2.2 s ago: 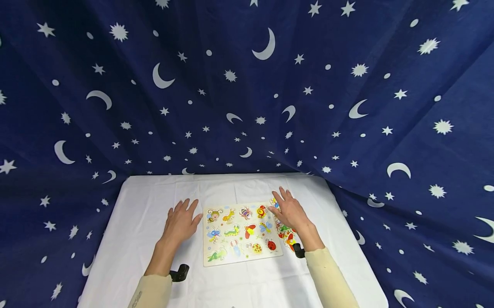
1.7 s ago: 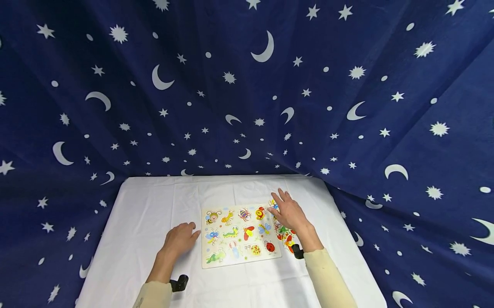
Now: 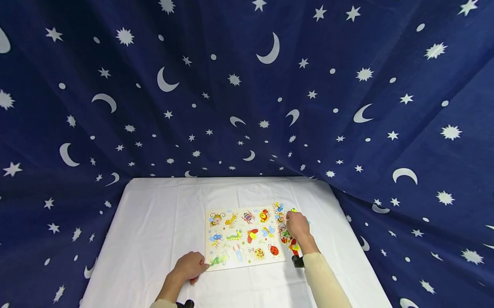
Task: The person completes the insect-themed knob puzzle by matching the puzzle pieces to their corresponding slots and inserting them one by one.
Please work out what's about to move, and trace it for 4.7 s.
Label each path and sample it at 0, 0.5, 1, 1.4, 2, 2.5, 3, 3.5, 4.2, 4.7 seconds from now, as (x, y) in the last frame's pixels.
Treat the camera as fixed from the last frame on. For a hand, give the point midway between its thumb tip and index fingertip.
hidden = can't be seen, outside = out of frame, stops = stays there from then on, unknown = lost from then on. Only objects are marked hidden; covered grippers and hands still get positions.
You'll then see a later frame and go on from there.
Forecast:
green grasshopper puzzle piece: (286, 235) (286, 235) (286, 235) (286, 233) (276, 229) (270, 228) (258, 231) (247, 239) (233, 246) (218, 258)
right hand: (294, 223) (298, 229) (297, 235) (297, 235) (288, 231) (280, 230) (268, 233) (256, 240) (240, 247) (229, 258)

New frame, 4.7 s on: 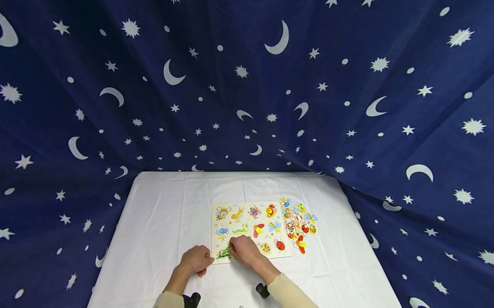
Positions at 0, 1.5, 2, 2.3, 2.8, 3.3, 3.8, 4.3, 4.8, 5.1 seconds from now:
right hand: (235, 253) (228, 257) (229, 258) (231, 258) (235, 256) (246, 248) (256, 244) (278, 237) (286, 238) (303, 237)

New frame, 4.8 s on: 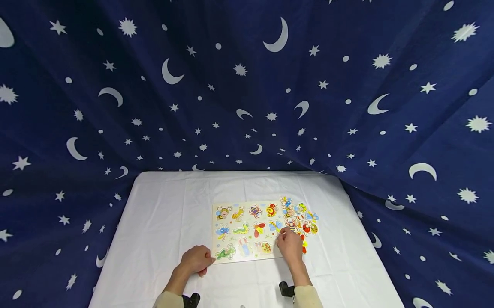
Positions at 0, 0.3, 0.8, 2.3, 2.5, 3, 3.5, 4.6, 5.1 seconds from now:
red-winged yellow firefly puzzle piece: (303, 245) (303, 242) (302, 238) (274, 235) (270, 235) (262, 233) (258, 231) stops
right hand: (287, 238) (304, 237) (309, 243) (280, 234) (276, 233) (269, 231) (264, 229) (262, 230) (268, 229)

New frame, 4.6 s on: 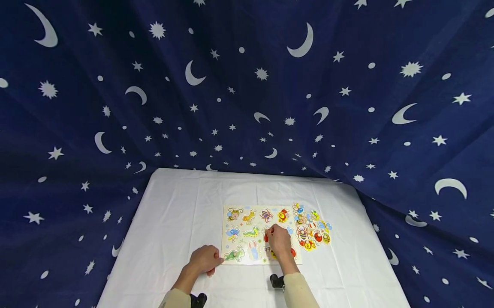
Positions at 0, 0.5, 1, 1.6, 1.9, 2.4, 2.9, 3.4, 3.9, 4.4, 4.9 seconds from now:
striped spider puzzle piece: (303, 232) (303, 232) (303, 232) (303, 232) (302, 229) (299, 227) (290, 225) (278, 219) (270, 216) (266, 215) (265, 215)
right hand: (273, 235) (279, 235) (293, 235) (310, 236) (309, 236) (306, 232) (294, 229) (282, 221) (275, 218) (270, 217) (269, 218)

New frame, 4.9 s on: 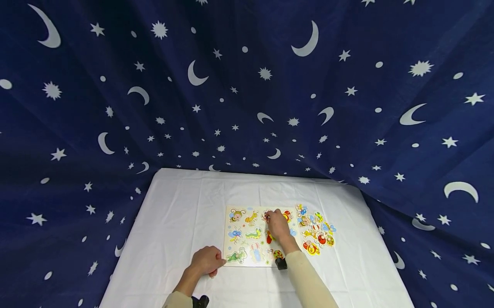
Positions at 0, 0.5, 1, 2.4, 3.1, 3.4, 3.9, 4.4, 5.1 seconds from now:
right hand: (272, 219) (275, 220) (275, 219) (275, 220) (291, 216) (299, 219) (301, 221) (300, 220) (311, 222)

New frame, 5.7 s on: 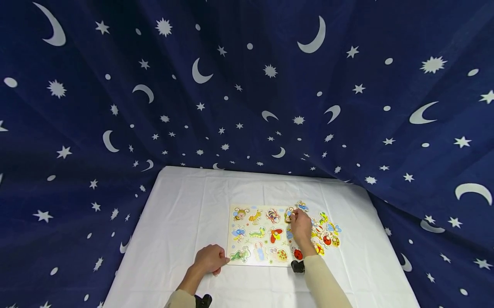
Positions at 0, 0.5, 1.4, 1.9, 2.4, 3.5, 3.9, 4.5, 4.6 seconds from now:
blue-winged bee puzzle piece: (292, 215) (276, 213) (249, 213) (240, 213) stops
right hand: (298, 216) (284, 213) (255, 213) (246, 214) (244, 214) (243, 216) (249, 216) (268, 213) (272, 212)

